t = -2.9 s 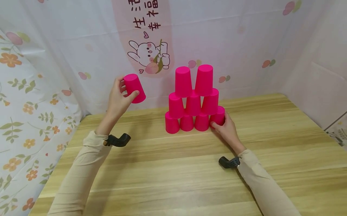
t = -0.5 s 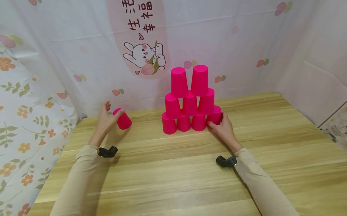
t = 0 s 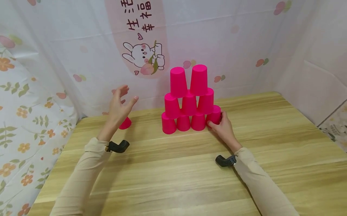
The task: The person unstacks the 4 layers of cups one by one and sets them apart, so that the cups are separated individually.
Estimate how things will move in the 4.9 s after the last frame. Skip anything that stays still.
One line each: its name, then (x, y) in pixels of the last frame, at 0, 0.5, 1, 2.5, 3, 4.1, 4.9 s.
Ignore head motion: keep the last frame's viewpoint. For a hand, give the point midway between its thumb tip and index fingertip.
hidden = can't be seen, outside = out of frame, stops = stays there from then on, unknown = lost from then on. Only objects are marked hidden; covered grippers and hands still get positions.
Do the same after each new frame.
pink plastic cup: (178, 82) (178, 82) (178, 82) (178, 82) (178, 82) (172, 78) (135, 86)
left hand: (133, 91) (151, 84) (167, 83) (173, 79) (174, 78) (170, 75) (131, 83)

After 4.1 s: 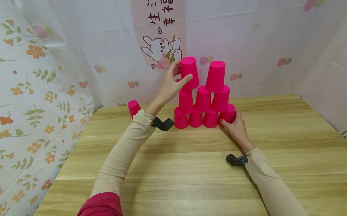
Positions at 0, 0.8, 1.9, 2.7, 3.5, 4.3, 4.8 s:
pink plastic cup: (189, 73) (154, 79) (119, 98) (113, 104) (119, 109) (124, 111) (124, 111)
left hand: (190, 69) (152, 76) (118, 94) (111, 102) (117, 108) (122, 111) (122, 111)

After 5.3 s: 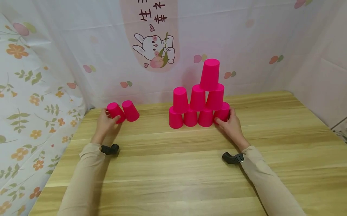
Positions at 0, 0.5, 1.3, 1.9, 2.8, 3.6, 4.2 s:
pink plastic cup: (210, 74) (210, 74) (210, 74) (210, 74) (210, 74) (204, 68) (184, 65)
left hand: (115, 113) (109, 109) (146, 88) (178, 79) (209, 66) (206, 63) (185, 60)

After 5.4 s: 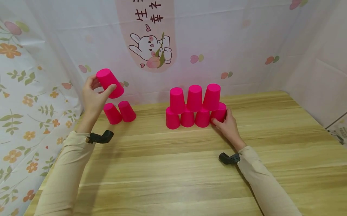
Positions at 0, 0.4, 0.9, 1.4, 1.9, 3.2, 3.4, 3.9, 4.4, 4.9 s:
pink plastic cup: (110, 83) (94, 91) (87, 104) (92, 114) (98, 117) (102, 116) stops
left hand: (109, 79) (92, 88) (85, 101) (89, 112) (95, 115) (119, 94) (128, 93) (152, 94) (171, 95) (177, 95)

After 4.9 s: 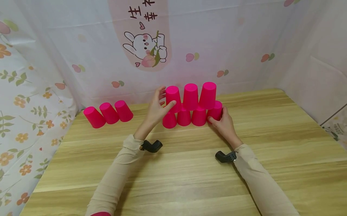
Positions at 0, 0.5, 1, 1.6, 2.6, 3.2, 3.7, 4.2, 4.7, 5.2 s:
pink plastic cup: (173, 99) (172, 98) (160, 98) (138, 98) (119, 106) (117, 112) (113, 119) (113, 123) (119, 121) (123, 118)
left hand: (172, 94) (172, 94) (159, 94) (137, 95) (117, 103) (115, 109) (110, 116) (110, 120) (116, 118) (120, 117)

